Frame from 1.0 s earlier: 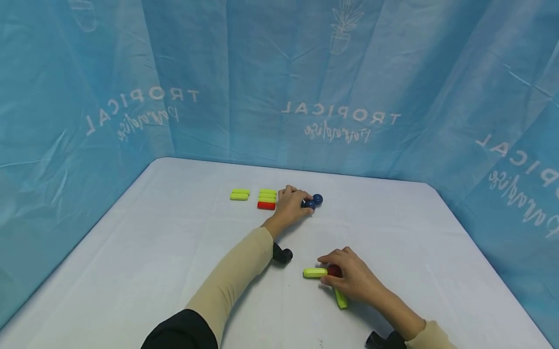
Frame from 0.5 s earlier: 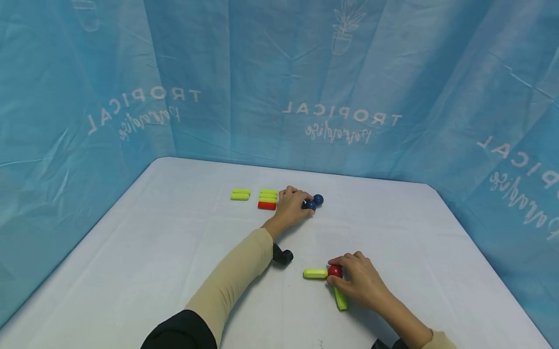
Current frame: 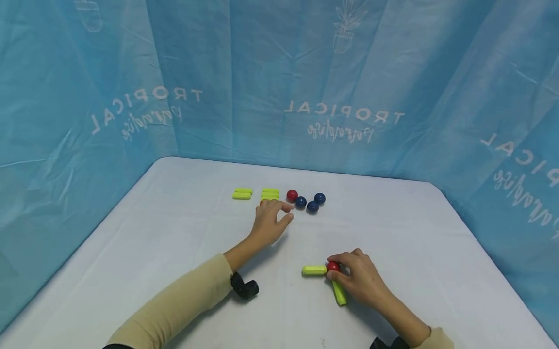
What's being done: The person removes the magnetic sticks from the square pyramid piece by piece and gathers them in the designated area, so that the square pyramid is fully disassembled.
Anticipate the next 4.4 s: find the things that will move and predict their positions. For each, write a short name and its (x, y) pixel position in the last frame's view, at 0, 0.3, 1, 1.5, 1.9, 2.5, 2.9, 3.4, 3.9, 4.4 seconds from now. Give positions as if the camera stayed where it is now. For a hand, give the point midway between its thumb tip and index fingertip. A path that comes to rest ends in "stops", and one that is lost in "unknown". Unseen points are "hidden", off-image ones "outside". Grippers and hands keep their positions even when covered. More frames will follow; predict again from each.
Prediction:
yellow-green magnetic stick: (314, 270) (314, 270) (313, 270) (295, 260) (246, 211) (240, 201) stops
yellow-green magnetic stick: (339, 293) (339, 293) (339, 293) (339, 293) (339, 293) (339, 293) (337, 293) (336, 292) (314, 274) (315, 270)
left hand: (288, 212) (286, 257) (308, 270) (290, 260) (242, 211) (234, 199) (233, 200) (233, 200) (260, 220) (308, 269)

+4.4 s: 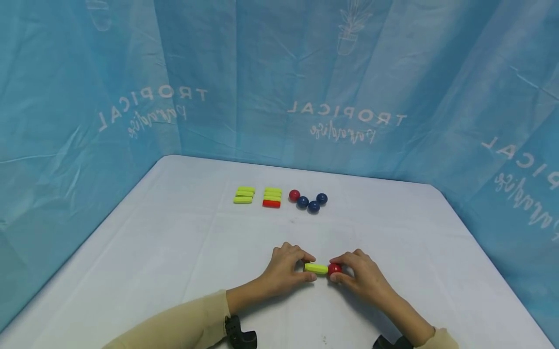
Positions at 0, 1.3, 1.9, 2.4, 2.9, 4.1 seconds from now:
yellow-green magnetic stick: (316, 269) (243, 205) stops
red magnetic ball: (335, 270) (335, 270) (335, 270) (335, 271) (335, 270) (327, 208)
left hand: (309, 268) (239, 206) (237, 203) (260, 246) (261, 295) (260, 297)
right hand: (324, 269) (325, 269) (325, 269) (326, 269) (323, 269) (321, 207)

